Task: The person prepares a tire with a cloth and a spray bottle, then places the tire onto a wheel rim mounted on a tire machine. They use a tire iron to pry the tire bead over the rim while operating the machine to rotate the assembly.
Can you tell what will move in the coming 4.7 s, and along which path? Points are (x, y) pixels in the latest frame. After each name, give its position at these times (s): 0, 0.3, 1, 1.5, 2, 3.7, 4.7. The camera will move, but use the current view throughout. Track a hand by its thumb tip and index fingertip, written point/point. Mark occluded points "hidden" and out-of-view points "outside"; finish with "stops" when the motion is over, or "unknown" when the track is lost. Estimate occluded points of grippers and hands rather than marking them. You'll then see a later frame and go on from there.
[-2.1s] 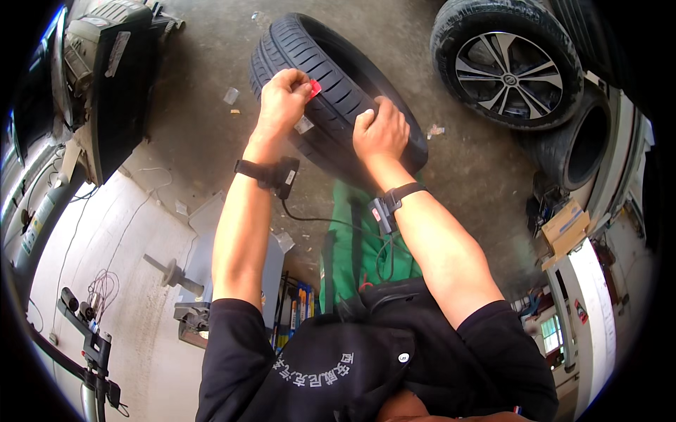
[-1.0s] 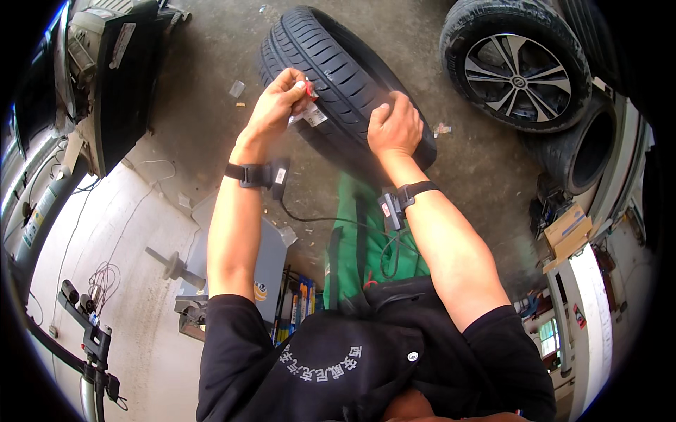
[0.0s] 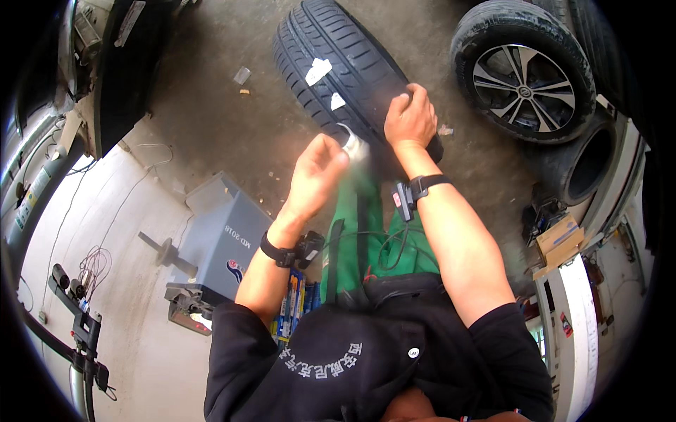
white and red sticker label: (353, 146) (305, 94) (317, 70) (319, 69) (293, 64) (282, 75) (288, 91)
left hand: (348, 157)/(338, 159) (296, 87)/(297, 85) (315, 69)/(304, 65) (317, 66)/(306, 60) (316, 68)/(310, 65) (329, 97)/(328, 90) (330, 105)/(326, 103)

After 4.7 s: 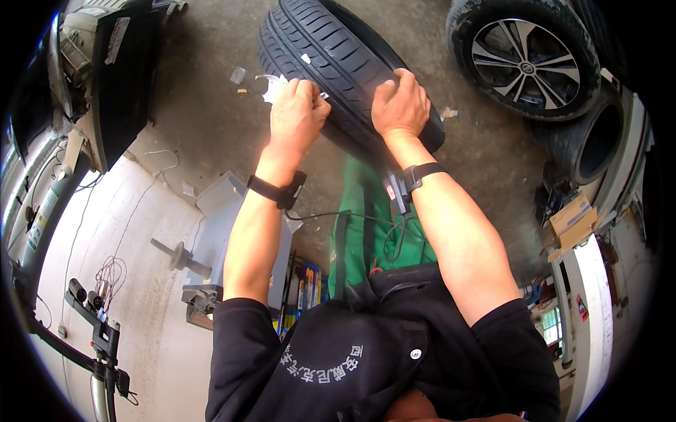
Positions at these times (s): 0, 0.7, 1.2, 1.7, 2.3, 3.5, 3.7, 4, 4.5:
black unmounted tire: (351, 76) (348, 71) (356, 54) stops
white and red sticker label: (275, 89) (310, 132) (298, 192) (384, 220) (467, 400) (586, 93) (491, 355) (425, 414) outside
left hand: (319, 97)/(314, 96) (288, 150)/(285, 147) (302, 217)/(294, 212) (363, 274)/(358, 248) (416, 403)/(446, 373) outside outside (398, 421)/outside outside
right hand: (387, 83)/(399, 73) (387, 73)/(398, 66) (339, 181)/(316, 163) (415, 192)/(414, 180) (468, 395)/(481, 389) (568, 108)/(562, 75) (503, 361)/(521, 329) outside unknown

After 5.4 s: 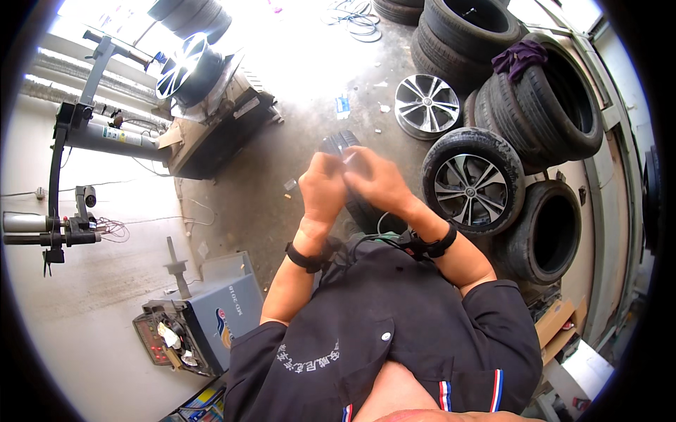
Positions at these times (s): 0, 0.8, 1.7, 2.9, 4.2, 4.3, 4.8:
black unmounted tire: (364, 195) (359, 179) (333, 132) (285, 45) (242, 18) (241, 20) (238, 21)
white and red sticker label: (348, 159) (428, 168) (379, 136) (305, 37) hidden hidden outside
left hand: (340, 164)/(339, 163) (336, 180)/(331, 192) (318, 137)/(301, 146) (288, 51)/(272, 66) (224, 16)/(219, 19) stops
right hand: (352, 169)/(351, 149) (422, 160)/(426, 157) (368, 127)/(372, 131) (290, 28)/(295, 30) outside outside (270, 2)/(273, 5)

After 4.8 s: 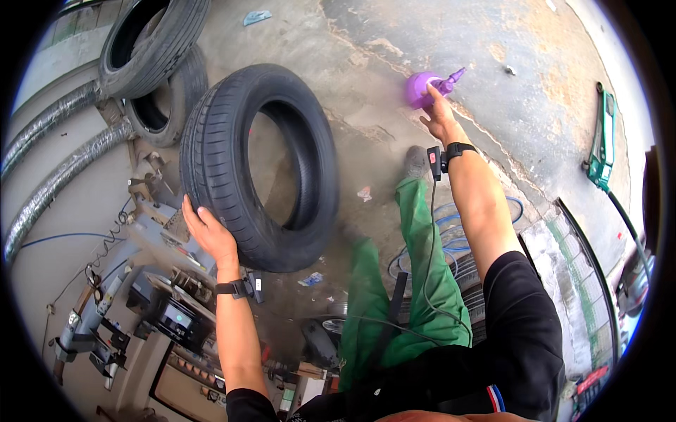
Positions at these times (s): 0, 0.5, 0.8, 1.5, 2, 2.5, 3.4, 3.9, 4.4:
black unmounted tire: (260, 169) (258, 173) (254, 174) (252, 186) (253, 192) (254, 191) (246, 200) (268, 229) (270, 246)
purple spray bottle: (427, 89) (363, 136) (354, 144) (364, 193) (389, 191) (391, 147) (422, 184) (431, 201) (441, 223)
left hand: (201, 208)/(186, 196) (199, 214)/(185, 202) (191, 212)/(180, 199) (184, 211)/(177, 198) (186, 212)/(178, 200) (195, 220)/(184, 208) (194, 219)/(186, 219) (272, 274)/(237, 260) (233, 263)/(217, 248)
right hand: (428, 86)/(424, 92) (362, 148)/(369, 148) (348, 172)/(360, 173) (374, 231)/(386, 218) (379, 223)/(391, 216) (374, 171)/(387, 168) (408, 199)/(419, 201) (451, 212)/(445, 226) (443, 239)/(446, 249)

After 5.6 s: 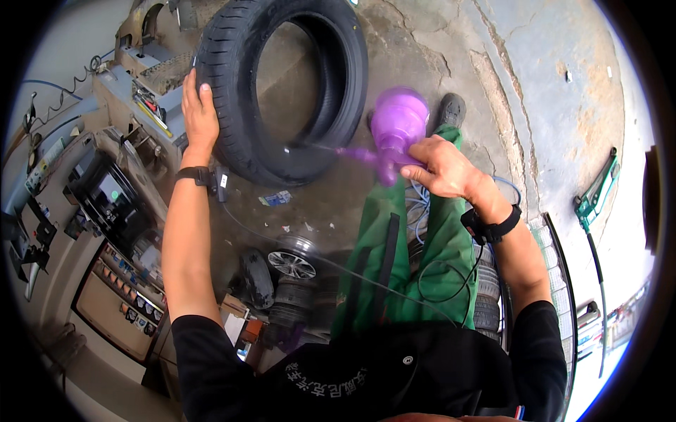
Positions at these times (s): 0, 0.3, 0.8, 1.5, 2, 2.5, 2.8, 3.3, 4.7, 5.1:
black unmounted tire: (281, 87) (283, 88) (285, 86) (287, 76) (287, 79) (289, 73) (291, 86) (338, 125) (85, 253) (81, 228)
purple spray bottle: (397, 129) (410, 146) (447, 104) (437, 120) (469, 54) (499, 45) (497, 48) (497, 48) hidden hidden
left hand: (205, 86)/(193, 70) (206, 83)/(194, 69) (210, 83)/(197, 68) (212, 79)/(199, 63) (227, 85)/(208, 69) (254, 94)/(226, 74) (302, 107)/(267, 85) (369, 207)/(344, 185) (101, 280)/(106, 291) (104, 272)/(102, 290)
right hand: (404, 172)/(418, 164) (401, 179)/(414, 175) (423, 112)/(435, 121) (413, 153)/(425, 149) (489, 67)/(485, 71) (510, 51)/(506, 54) (454, 55)/(442, 69) (400, 73)/(379, 78) (123, 275)/(124, 244) (118, 270)/(122, 246)

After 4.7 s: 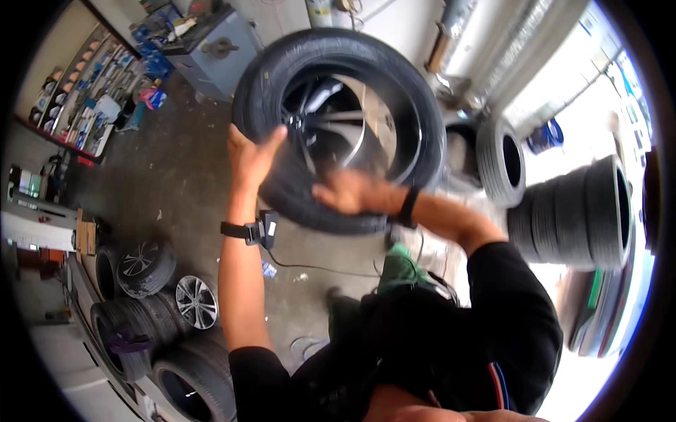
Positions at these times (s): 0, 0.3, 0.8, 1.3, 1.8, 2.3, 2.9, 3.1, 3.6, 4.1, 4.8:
black unmounted tire: (338, 131) (351, 123) (351, 116) (348, 126) (349, 127) (347, 128) (345, 122) (340, 125) (356, 112) (354, 113) (355, 119)
tire machine swing arm with mounting head: (449, 32) (449, 32) (457, 34) (433, 44) (431, 36) (439, 38) (439, 38) (439, 38) (440, 39) (382, 44) (362, 52)
left hand: (279, 134)/(228, 120) (285, 141)/(240, 119) (290, 134)/(241, 118) (288, 138)/(239, 127) (280, 136)/(234, 122) (282, 137)/(236, 122) (300, 124)/(250, 123) (302, 123)/(252, 123) (304, 119)/(255, 121) (304, 119)/(255, 120) (301, 121)/(252, 124)
right hand: (315, 191)/(335, 186) (339, 196)/(339, 188) (445, 51)/(444, 43) (422, 61)/(424, 62) (417, 56)/(419, 55) (429, 131)/(433, 140) (416, 113)/(425, 124) (423, 120)/(429, 125) (423, 69)/(424, 64) (372, 88)/(376, 82) (362, 92)/(362, 78)

